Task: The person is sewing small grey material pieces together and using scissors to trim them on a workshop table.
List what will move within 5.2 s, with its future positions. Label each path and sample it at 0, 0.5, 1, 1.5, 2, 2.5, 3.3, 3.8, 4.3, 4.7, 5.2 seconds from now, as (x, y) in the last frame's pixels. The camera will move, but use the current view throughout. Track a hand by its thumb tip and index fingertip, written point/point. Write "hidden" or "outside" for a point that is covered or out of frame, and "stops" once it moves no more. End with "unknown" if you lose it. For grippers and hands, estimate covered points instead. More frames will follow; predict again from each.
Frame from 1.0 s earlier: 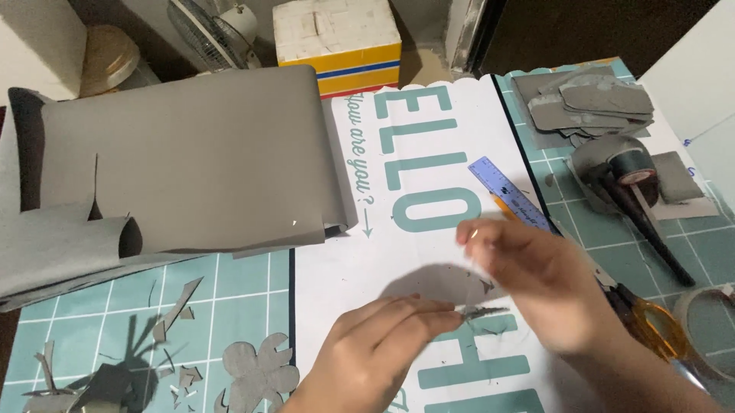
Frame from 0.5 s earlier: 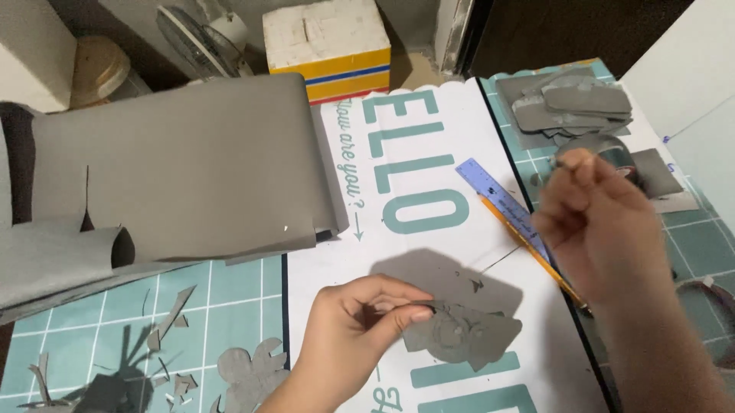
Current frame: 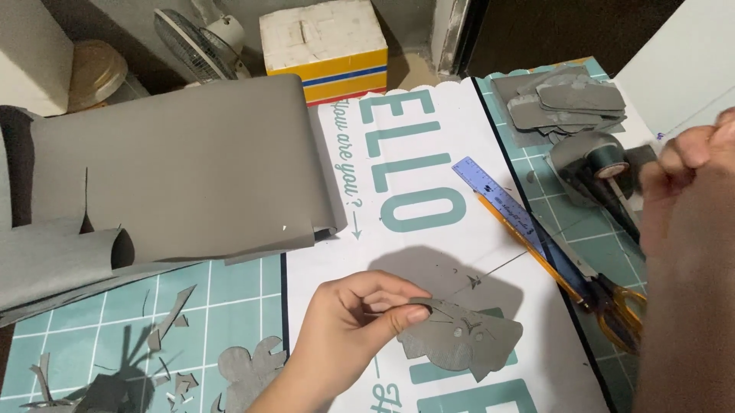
small grey stitched material piece: (462, 337) (466, 348) (452, 316) (429, 292) (426, 298) (423, 295) (429, 276) (426, 278) (428, 275) (426, 277) (423, 280)
sewing needle with thread: hidden hidden hidden (439, 268) (428, 272) (433, 282) (450, 305) (446, 310) (453, 320) (448, 320) (447, 322)
left hand: (424, 314)/(427, 300) (429, 320)/(431, 306) (418, 300)/(419, 284) (397, 271)/(405, 274) (402, 278)/(407, 271) (406, 313)/(419, 290) (426, 317)/(420, 307) (431, 316)/(416, 293) (430, 325)/(421, 311) (432, 324)/(425, 317) (434, 330)/(423, 319)
right hand: (717, 121)/(706, 141) outside/(710, 163) (654, 136)/(655, 138) (451, 274)/(463, 282) (445, 278)/(460, 291) (444, 287)/(445, 296) (472, 281)/(462, 291) (469, 288)/(453, 301) (459, 308)/(464, 308) (453, 310)/(458, 307) (452, 306)/(455, 311)

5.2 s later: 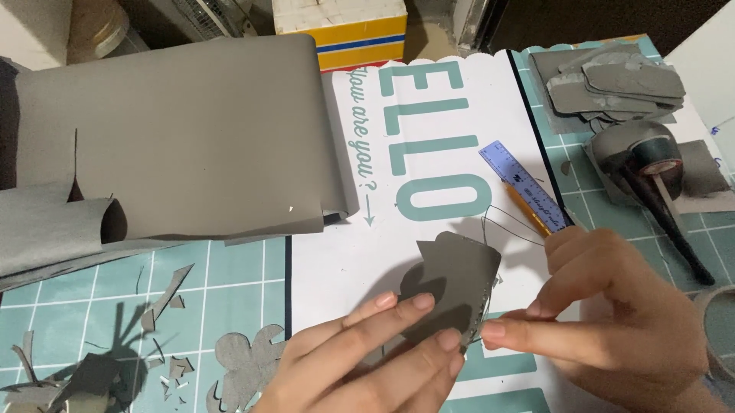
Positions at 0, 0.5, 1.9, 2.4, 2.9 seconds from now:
small grey stitched material piece: (452, 289) (481, 371) (467, 351) (460, 324) (448, 301)
sewing needle with thread: (477, 337) (465, 327) (451, 309) (494, 262) hidden
left hand: (462, 348)/(452, 337) (450, 335)/(452, 318) (438, 304)/(428, 302) (435, 294)/(428, 289) (418, 277)/(413, 270)
right hand: (482, 319)/(487, 327) (486, 306)/(478, 311) (468, 295)/(456, 288) (571, 256)/(583, 276) outside

